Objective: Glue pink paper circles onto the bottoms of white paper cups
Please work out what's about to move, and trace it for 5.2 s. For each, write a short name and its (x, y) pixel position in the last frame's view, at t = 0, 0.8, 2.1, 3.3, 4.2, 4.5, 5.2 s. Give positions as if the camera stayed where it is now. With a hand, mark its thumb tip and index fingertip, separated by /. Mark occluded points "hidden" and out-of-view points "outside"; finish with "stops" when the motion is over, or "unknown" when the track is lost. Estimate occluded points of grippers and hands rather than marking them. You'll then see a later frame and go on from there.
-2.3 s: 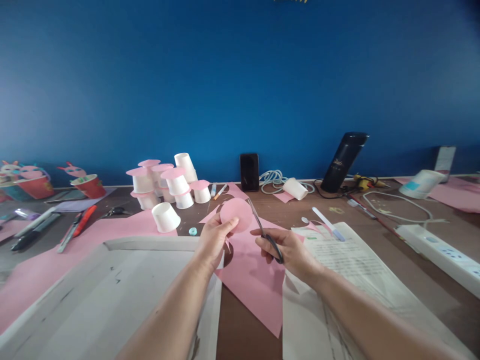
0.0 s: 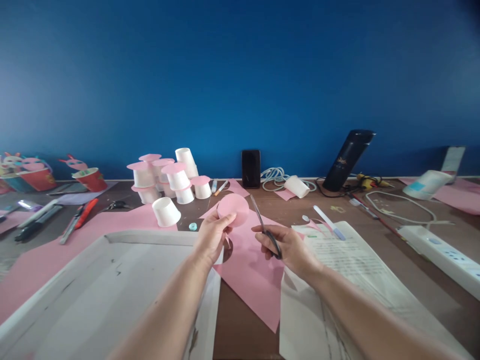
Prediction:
black-handled scissors: (263, 228) (264, 231) (260, 231) (251, 242) stops
left hand: (237, 212)/(234, 212) (236, 213)/(230, 211) (230, 209)/(227, 208) (239, 212)/(233, 220) stops
right hand: (256, 232)/(253, 231) (254, 238)/(268, 235) (252, 237)/(253, 241) (243, 251)/(242, 248) stops

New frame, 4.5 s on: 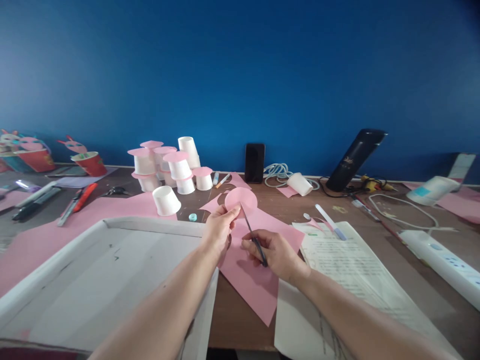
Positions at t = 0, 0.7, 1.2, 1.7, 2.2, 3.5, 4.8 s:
black-handled scissors: (252, 236) (251, 236) (251, 234) (251, 234) (251, 235) (269, 221) hidden
pink paper circle: (241, 203) (241, 202) (240, 203) (240, 204) (239, 205) (237, 199) (257, 211)
left hand: (243, 204)/(234, 215) (242, 204)/(236, 212) (242, 206)/(236, 210) (243, 205)/(237, 211) (242, 205)/(235, 213) (238, 202)/(234, 205) (256, 215)/(255, 218)
right hand: (244, 244)/(242, 242) (243, 243)/(242, 242) (242, 243)/(242, 244) (242, 243)/(243, 247) (243, 243)/(247, 251) (274, 234)/(277, 227) (265, 218)/(264, 217)

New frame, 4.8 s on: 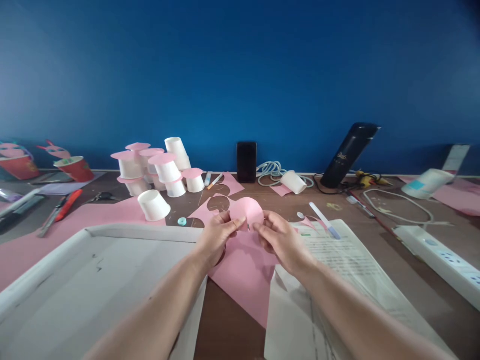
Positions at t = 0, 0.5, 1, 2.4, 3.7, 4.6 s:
black-handled scissors: hidden (260, 229) (262, 228) (245, 234) stops
pink paper circle: (247, 213) (240, 209) (236, 206) (220, 197) stops
left hand: (245, 218)/(245, 220) (239, 213)/(238, 218) (233, 209)/(232, 217) (218, 200)/(218, 211) stops
right hand: (254, 221)/(254, 219) (266, 218)/(263, 210) (271, 234)/(268, 234) (246, 244)/(242, 236) (245, 238)/(237, 228) (243, 238)/(237, 230)

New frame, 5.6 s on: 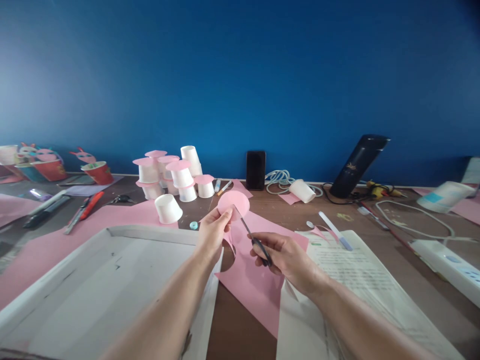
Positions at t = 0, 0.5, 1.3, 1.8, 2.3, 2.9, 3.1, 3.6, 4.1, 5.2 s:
black-handled scissors: (252, 238) (253, 239) (266, 235) (281, 227) (277, 227) (275, 231) stops
pink paper circle: (234, 206) (233, 207) (226, 204) (230, 206) (238, 209) (246, 212) (254, 222) (257, 230) (260, 251) (260, 251)
left hand: (234, 208)/(233, 216) (234, 208)/(232, 216) (227, 207)/(225, 214) (232, 210)/(230, 215) (238, 213)/(237, 217) (246, 219)/(243, 225) (253, 226)/(246, 234) (257, 232)/(251, 225) (228, 214)/(226, 210) (199, 222)/(188, 223)
right hand: (253, 243)/(247, 235) (253, 244)/(248, 236) (273, 242)/(270, 236) (287, 233)/(284, 224) (284, 235)/(280, 228) (272, 229)/(269, 219) (264, 231)/(263, 232) (282, 220)/(278, 219) (277, 229)/(277, 220) (262, 265)/(270, 242)

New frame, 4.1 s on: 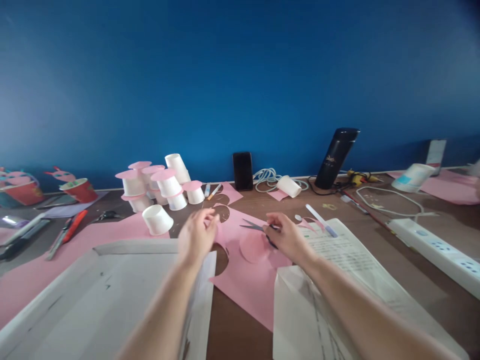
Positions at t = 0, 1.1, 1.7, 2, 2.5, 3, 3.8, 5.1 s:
small round teal piece: hidden (186, 232) (188, 224) (205, 218) (233, 227) (244, 232) (247, 231) (253, 233)
left hand: (217, 218)/(216, 214) (191, 229)/(180, 231) (189, 225)/(187, 224) (209, 221)/(210, 215) (236, 231)/(238, 221) (250, 235)/(250, 228) (247, 234)/(248, 226) (251, 236)/(254, 230)
right hand: (266, 226)/(267, 217) (254, 263)/(261, 240) (257, 268)/(257, 237) (256, 262)/(255, 236) (253, 248)/(253, 229) (253, 232)/(250, 233) (251, 235)/(248, 239) (252, 234)/(252, 235)

